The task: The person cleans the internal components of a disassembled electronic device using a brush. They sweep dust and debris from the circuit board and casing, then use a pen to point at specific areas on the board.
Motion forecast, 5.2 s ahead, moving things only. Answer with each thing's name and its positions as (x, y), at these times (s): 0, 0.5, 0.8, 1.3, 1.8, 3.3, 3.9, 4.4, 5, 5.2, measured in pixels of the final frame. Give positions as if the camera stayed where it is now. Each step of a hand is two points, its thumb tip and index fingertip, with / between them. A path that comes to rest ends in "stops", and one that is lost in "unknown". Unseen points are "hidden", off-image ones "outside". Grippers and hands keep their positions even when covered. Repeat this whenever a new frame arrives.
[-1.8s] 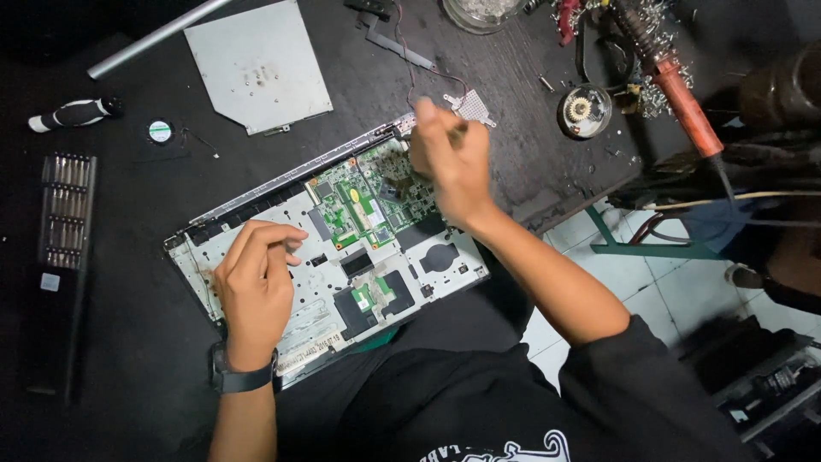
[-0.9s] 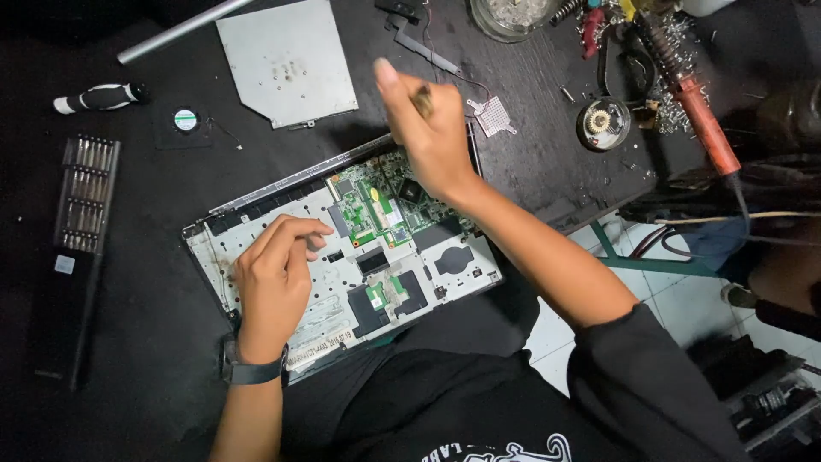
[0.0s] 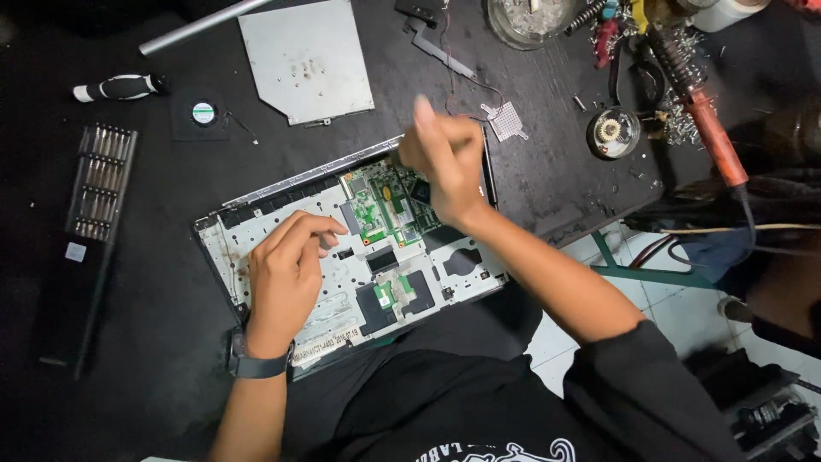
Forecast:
wooden-handled paintbrush: (423, 151) (399, 177) (412, 163) (387, 177) (425, 250) (383, 229) (461, 171) (407, 187) (404, 184) (408, 193)
left hand: (306, 228)/(343, 237) (307, 229)/(343, 238) (306, 229)/(342, 238) (303, 228)/(341, 238) (303, 227)/(342, 237) (298, 231)/(338, 233) (357, 224)/(334, 177) (362, 228)/(338, 179) (379, 245)/(337, 177) (376, 243)/(338, 176)
right hand: (422, 109)/(432, 176) (370, 154)/(404, 210) (411, 131)/(422, 186) (350, 152)/(391, 215) (388, 227)/(427, 263) (352, 199)/(388, 247) (494, 144)/(452, 161) (407, 171)/(387, 181) (408, 172)/(399, 196) (407, 175)/(392, 196)

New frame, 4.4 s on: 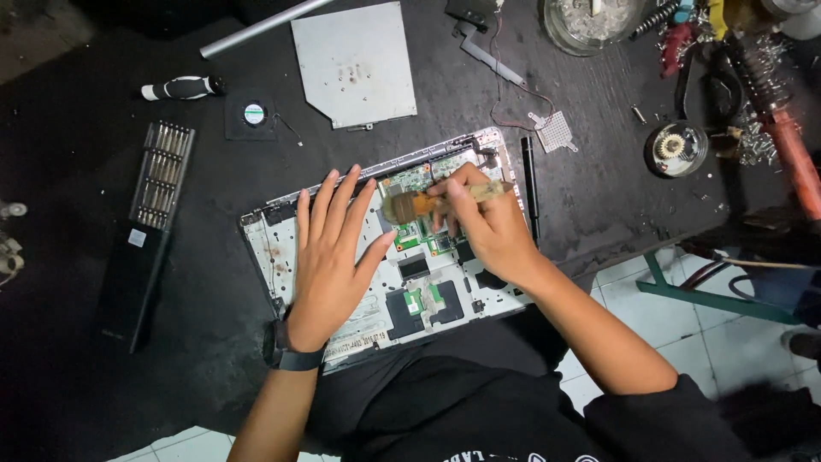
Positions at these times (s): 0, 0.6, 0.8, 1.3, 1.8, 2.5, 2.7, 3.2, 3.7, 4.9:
wooden-handled paintbrush: (445, 199) (442, 195) (445, 204) (443, 201) (446, 184) (445, 190) (445, 203) (444, 189) (500, 153) (476, 141)
left hand: (397, 235)/(377, 185) (412, 253)/(376, 184) (410, 251)/(377, 183) stops
right hand: (446, 183)/(426, 191) (447, 184)/(436, 207) (446, 187)/(429, 206) (448, 187)/(432, 198) (451, 182)/(432, 196) (462, 179)/(433, 189) (453, 181)/(431, 205) (453, 177)/(438, 214) (539, 154)/(491, 142) (423, 251)/(417, 144)

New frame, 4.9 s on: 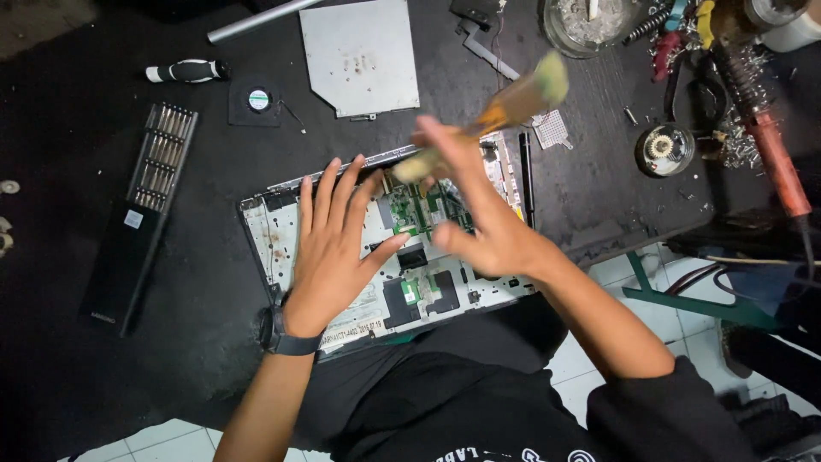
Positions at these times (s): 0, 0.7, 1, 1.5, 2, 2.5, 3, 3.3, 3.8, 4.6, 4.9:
wooden-handled paintbrush: (481, 124) (435, 134) (441, 132) (450, 117) (446, 197) (442, 173) (448, 221) (498, 175) (606, 154) (595, 159) (595, 159)
left hand: (406, 237)/(383, 178) (404, 237)/(382, 173) (403, 237)/(382, 172) (404, 238)/(382, 173) (404, 239)/(381, 178) (405, 239)/(369, 168) (405, 240)/(378, 174) (404, 239)/(390, 179) (405, 235)/(396, 180) (363, 213)/(322, 262) (363, 213)/(328, 251)
right hand: (427, 231)/(424, 127) (404, 167)/(403, 152) (404, 160)/(410, 154) (439, 148)/(451, 100) (436, 205)/(428, 182) (434, 185)/(434, 177) (438, 228)/(437, 215) (509, 182)/(489, 164) (611, 160)/(612, 157) (524, 202)/(542, 196) (572, 176)/(616, 175)

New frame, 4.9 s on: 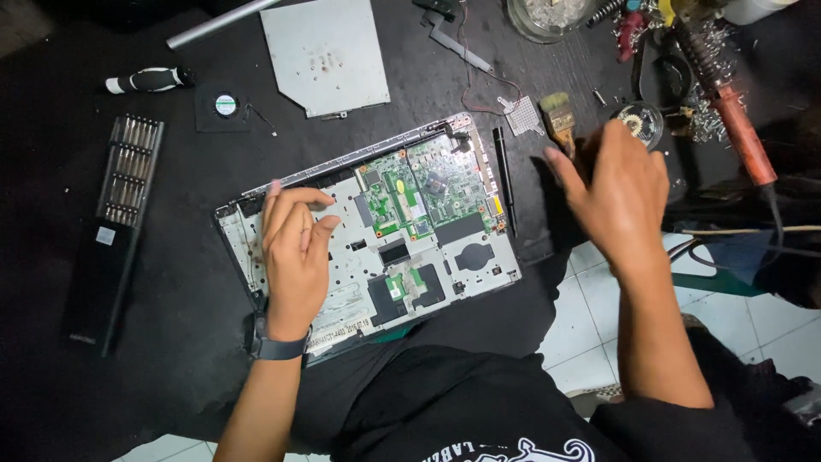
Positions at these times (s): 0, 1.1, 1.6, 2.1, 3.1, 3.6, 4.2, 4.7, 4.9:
wooden-handled paintbrush: (567, 141) (511, 185) (452, 202) (460, 182) (411, 201) (400, 204) (416, 234) (606, 127) (582, 142)
left hand: (339, 211)/(307, 253) (365, 216)/(358, 177) (369, 219)/(360, 179) (368, 220)/(357, 180) (359, 217)/(348, 175) (354, 216)/(346, 175) (354, 216)/(349, 177) (379, 232)/(373, 206) (388, 240)/(386, 227)
right hand: (547, 161)/(590, 156) (509, 171)/(503, 163) (432, 202)/(444, 190) (446, 178)/(462, 176) (401, 204)/(408, 203) (388, 209)/(398, 207) (407, 233)/(407, 227) (534, 180)/(569, 127) (542, 184)/(555, 146)

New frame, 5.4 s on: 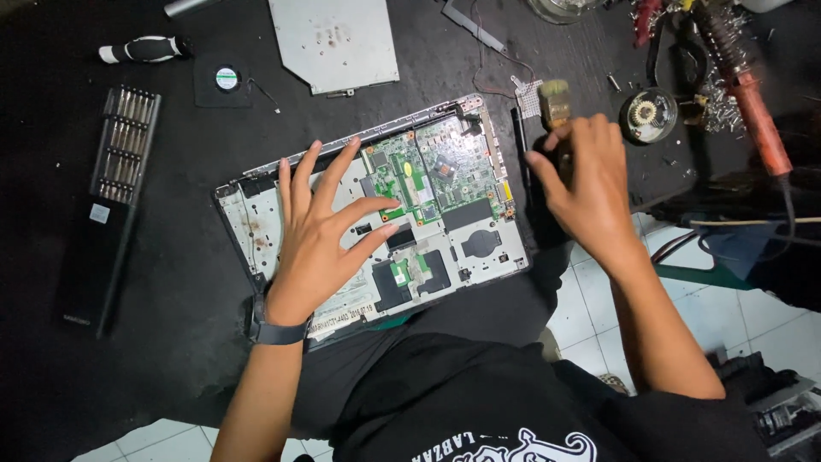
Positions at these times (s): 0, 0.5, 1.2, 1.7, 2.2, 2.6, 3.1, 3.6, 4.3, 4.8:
black pen: (522, 157) (564, 149) (444, 249) (446, 245) (446, 242) (448, 239) (453, 237) (457, 232) (452, 234) (448, 234)
right hand: (525, 157)/(551, 150) (569, 152)/(553, 171) (423, 248)/(418, 230) (425, 244)/(423, 231) (427, 242)/(421, 223) (426, 241)/(420, 224) (431, 238)/(426, 221) (435, 233)/(432, 220) (430, 235)/(424, 221) (425, 237)/(416, 220)

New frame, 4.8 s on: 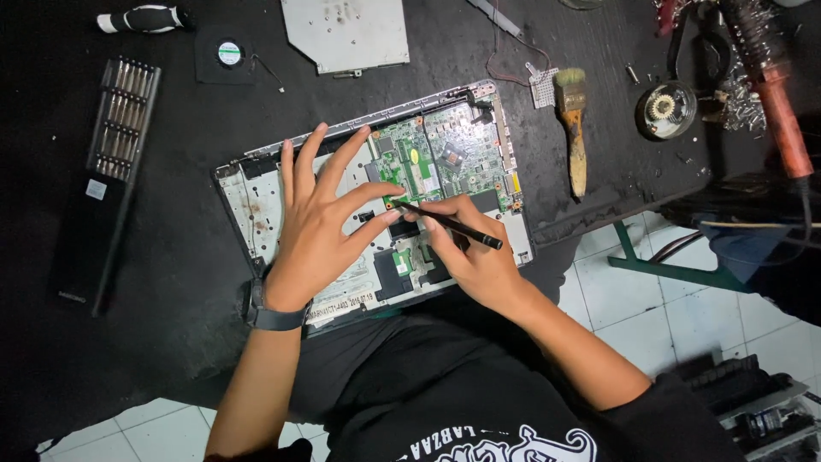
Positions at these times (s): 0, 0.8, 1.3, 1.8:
black pen: (453, 225) (462, 221) (466, 221) (619, 133)
right hand: (429, 227)/(421, 209) (440, 223)/(434, 207) (445, 220)/(442, 209) (593, 123)/(611, 113)

